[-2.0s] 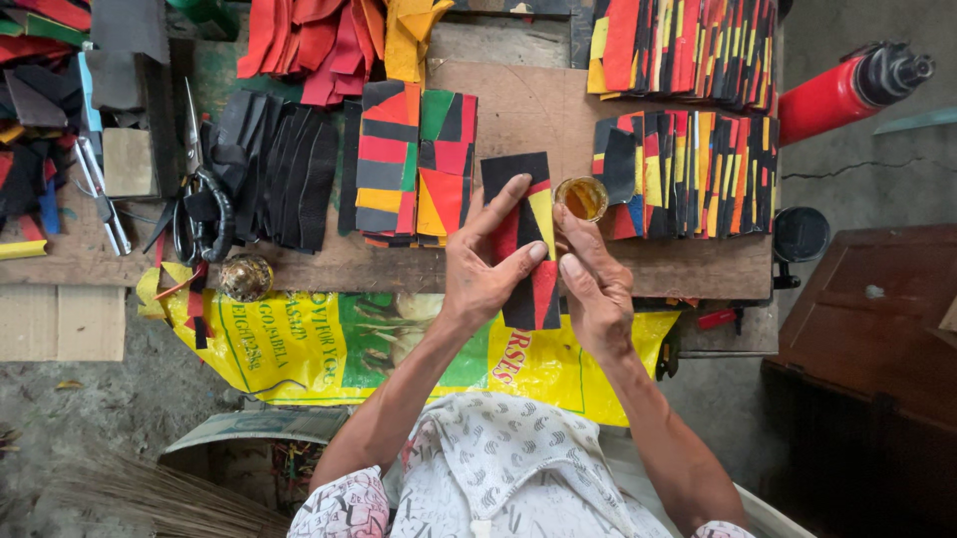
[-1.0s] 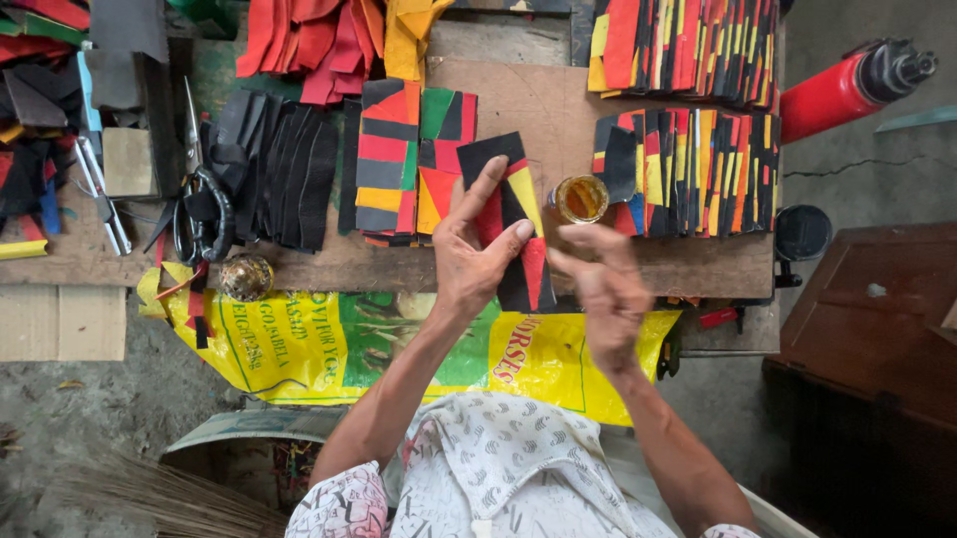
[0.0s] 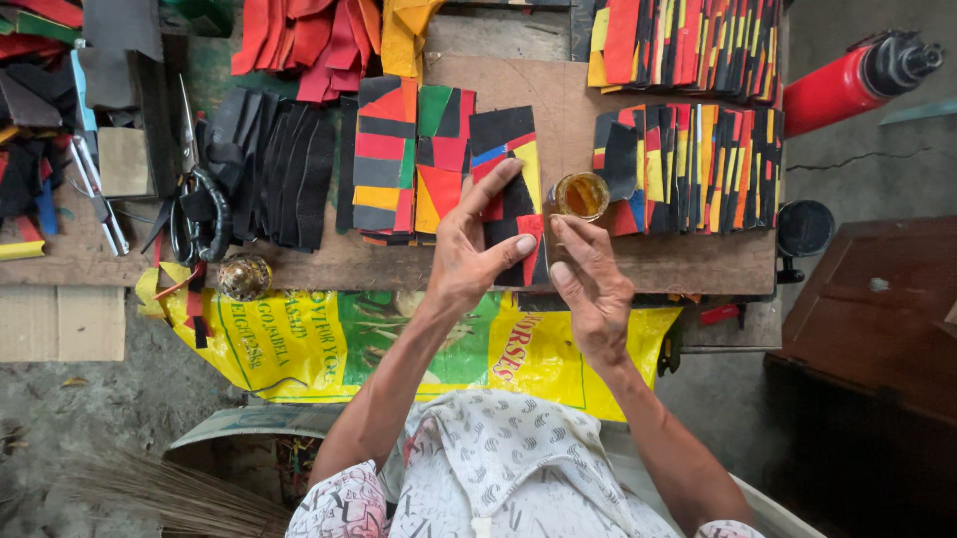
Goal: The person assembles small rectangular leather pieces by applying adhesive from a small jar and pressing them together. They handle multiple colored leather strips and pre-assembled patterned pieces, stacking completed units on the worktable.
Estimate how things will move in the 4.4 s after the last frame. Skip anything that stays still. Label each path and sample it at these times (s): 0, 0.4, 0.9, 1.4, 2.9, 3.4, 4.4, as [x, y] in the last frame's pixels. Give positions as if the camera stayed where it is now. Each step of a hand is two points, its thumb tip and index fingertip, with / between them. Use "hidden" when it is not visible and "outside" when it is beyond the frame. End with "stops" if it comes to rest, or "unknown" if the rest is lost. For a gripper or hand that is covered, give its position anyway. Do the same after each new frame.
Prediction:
black patchwork leather piece with red, yellow and blue patches: [510, 194] [509, 194] [508, 191] [505, 189] outside outside [604, 32]
left hand: [537, 243]/[514, 163] [538, 241]/[514, 163] [539, 246]/[508, 159] [535, 243]/[503, 158] outside outside [614, 15]/outside
right hand: [557, 266]/[557, 225] [556, 269]/[548, 233] [555, 274]/[548, 235] [545, 277]/[546, 232] [620, 229]/[594, 196] [627, 218]/[604, 192] [610, 209]/[599, 196]

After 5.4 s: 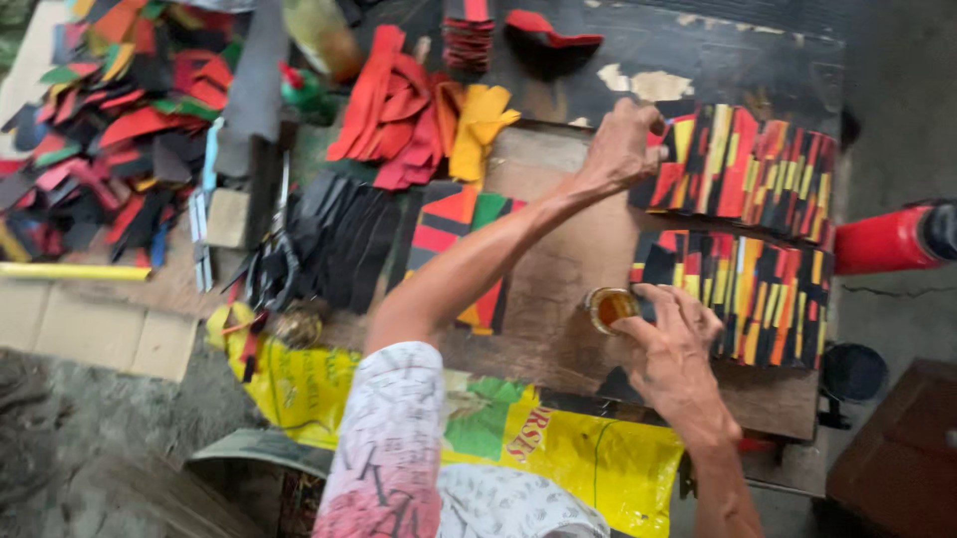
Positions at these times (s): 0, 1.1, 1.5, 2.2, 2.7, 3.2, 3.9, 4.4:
black patchwork leather piece with red, yellow and blue patches: [662, 161] [637, 205] stops
yellow leather strip: [478, 130] [553, 238] [565, 311] [573, 357] [568, 363] [554, 331] [563, 392] [565, 388]
left hand: [657, 145]/[654, 124] [536, 207]/[525, 211] [549, 294]/[546, 269] [540, 377]/[552, 371] [558, 408]/[574, 350] [558, 345]/[559, 296] [567, 421]/[576, 332] [569, 418]/[577, 329]
right hand: [627, 360]/[617, 324] [613, 334]/[661, 276] [570, 353]/[613, 296] [622, 334]/[652, 287] [592, 328]/[658, 269] [563, 392]/[618, 333] [596, 370]/[610, 327] [595, 380]/[600, 340]

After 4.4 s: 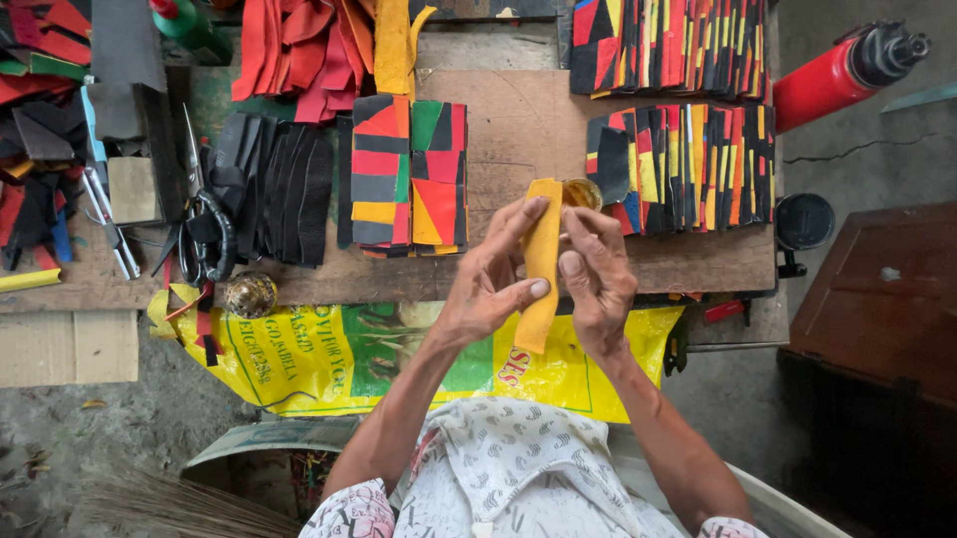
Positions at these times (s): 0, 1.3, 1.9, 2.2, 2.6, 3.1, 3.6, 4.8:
yellow leather strip: [540, 265] [532, 244] [515, 224] [517, 225] [518, 211] [522, 214] [506, 200] [501, 188]
left hand: [549, 290]/[542, 203] [541, 265]/[528, 185] [521, 275]/[515, 212] [526, 274]/[523, 205] [531, 271]/[524, 190] [535, 274]/[530, 193] [522, 258]/[508, 179] [529, 254]/[500, 167]
right hand: [568, 251]/[568, 210] [570, 285]/[559, 261] [589, 236]/[582, 218] [575, 225]/[586, 218] [556, 266]/[545, 215] [556, 267]/[546, 217] [558, 272]/[537, 246] [554, 280]/[538, 231]

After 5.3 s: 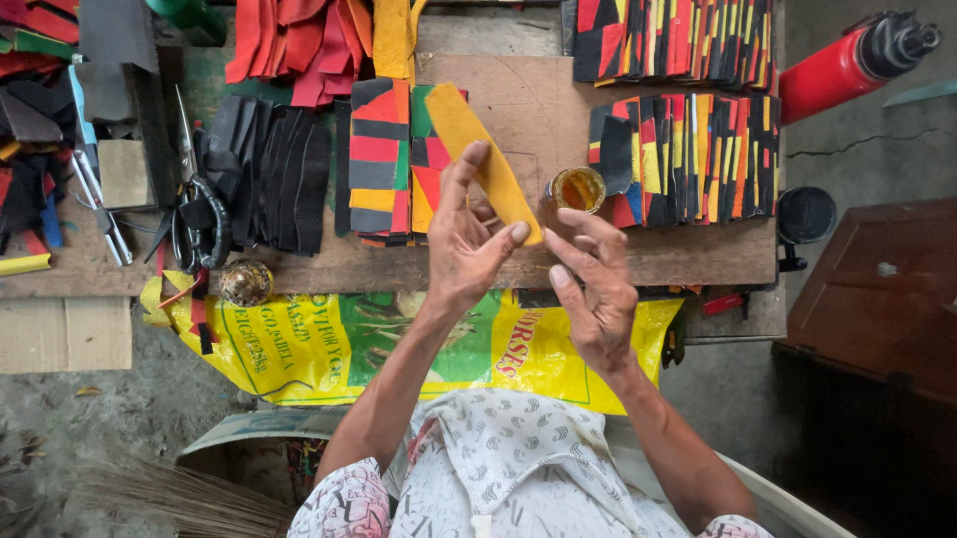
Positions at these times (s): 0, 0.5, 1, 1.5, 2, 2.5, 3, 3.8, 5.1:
yellow leather strip: [484, 166] [499, 179] [497, 175] [485, 173] [473, 165] [500, 172] [539, 143] outside outside
left hand: [528, 226]/[481, 144] [528, 242]/[494, 157] [531, 240]/[496, 154] [525, 233]/[484, 149] [522, 224]/[471, 148] [534, 229]/[497, 161] [544, 183]/[538, 130] [615, 22]/outside [618, 37]/outside
right hand: [557, 272]/[547, 237] [585, 228]/[582, 211] [557, 259]/[554, 210] [545, 269]/[539, 228] [535, 269]/[542, 230] [545, 243]/[585, 186] [563, 233]/[613, 185] [685, 2]/outside outside

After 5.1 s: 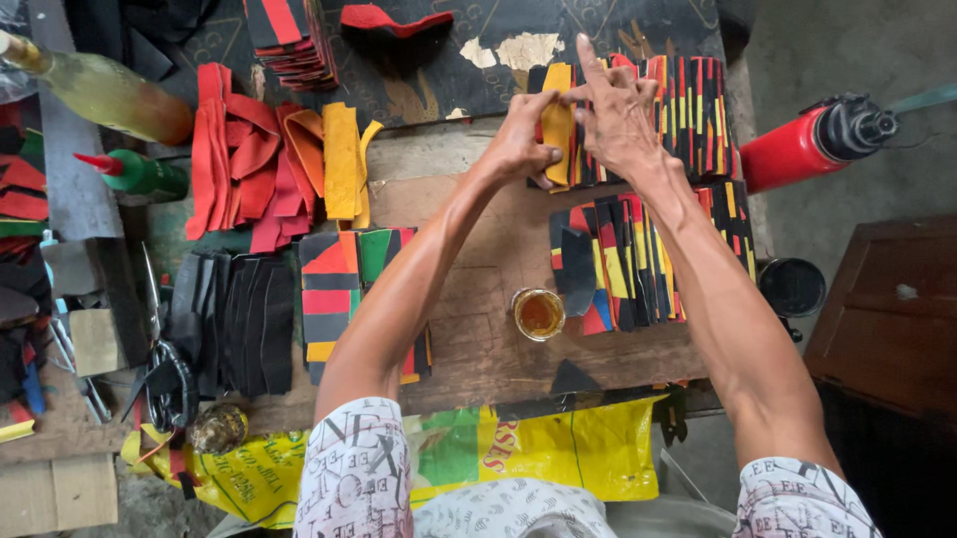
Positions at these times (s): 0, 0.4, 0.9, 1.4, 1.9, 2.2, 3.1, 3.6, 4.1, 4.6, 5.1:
yellow leather strip: [558, 123] [557, 126] [554, 129] [548, 184] stops
red patchwork leather piece with yellow, green and dark patches: [380, 254] [380, 254] [380, 254] [380, 254] [380, 254] [380, 254] [380, 254] [426, 260] [424, 259] [444, 318] [494, 372]
small glass jar of adhesive: [537, 314] [537, 314] [537, 314] [537, 314] [537, 314] [533, 323] [485, 419] stops
left hand: [558, 153]/[555, 91] [552, 172]/[545, 125] [553, 176]/[552, 135] [550, 157]/[548, 142] [383, 346]/[375, 316] [538, 387]/[486, 335] [446, 414]/[443, 390] [415, 384]/[417, 352] [400, 383]/[400, 375] [406, 357]/[384, 332] [486, 449]/[456, 373]
right hand: [576, 111]/[580, 30] [564, 131]/[576, 30] [572, 104]/[577, 14] [579, 345]/[559, 320] [580, 353]/[548, 340] [568, 363]/[547, 353] [551, 367]/[519, 365] [552, 367]/[523, 363] [555, 360]/[524, 362] [547, 367]/[524, 373] [506, 395]/[507, 351]

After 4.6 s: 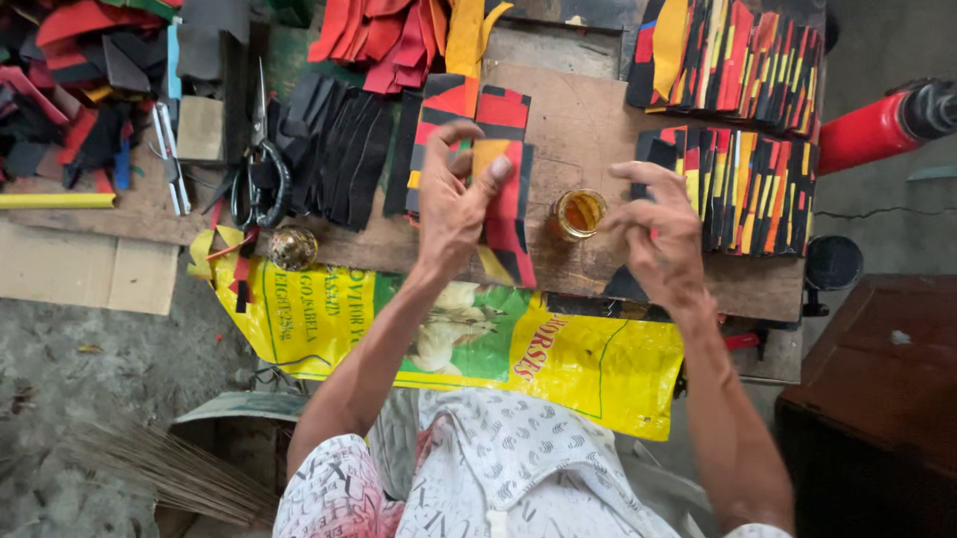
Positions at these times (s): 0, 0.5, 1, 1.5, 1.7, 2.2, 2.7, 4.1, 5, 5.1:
red patchwork leather piece with yellow, green and dark patches: [501, 209] [541, 264] [548, 253] [549, 245] [544, 240] [538, 235] [521, 233] [531, 212] [528, 205] [522, 202]
left hand: [503, 164]/[486, 141] [559, 268]/[546, 191] [564, 261]/[551, 186] [567, 254]/[552, 179] [563, 247]/[545, 173] [558, 242]/[535, 168] [515, 218]/[515, 165] [544, 242]/[538, 184] [551, 240]/[530, 169] [550, 238]/[526, 166]
right hand: [623, 224]/[603, 219] [581, 237]/[589, 200] [589, 254]/[589, 211] [588, 256]/[588, 212] [583, 265]/[580, 221] [583, 274]/[575, 240] [610, 268]/[590, 256] [573, 256]/[574, 212] [564, 279]/[563, 241] [558, 280]/[563, 246]

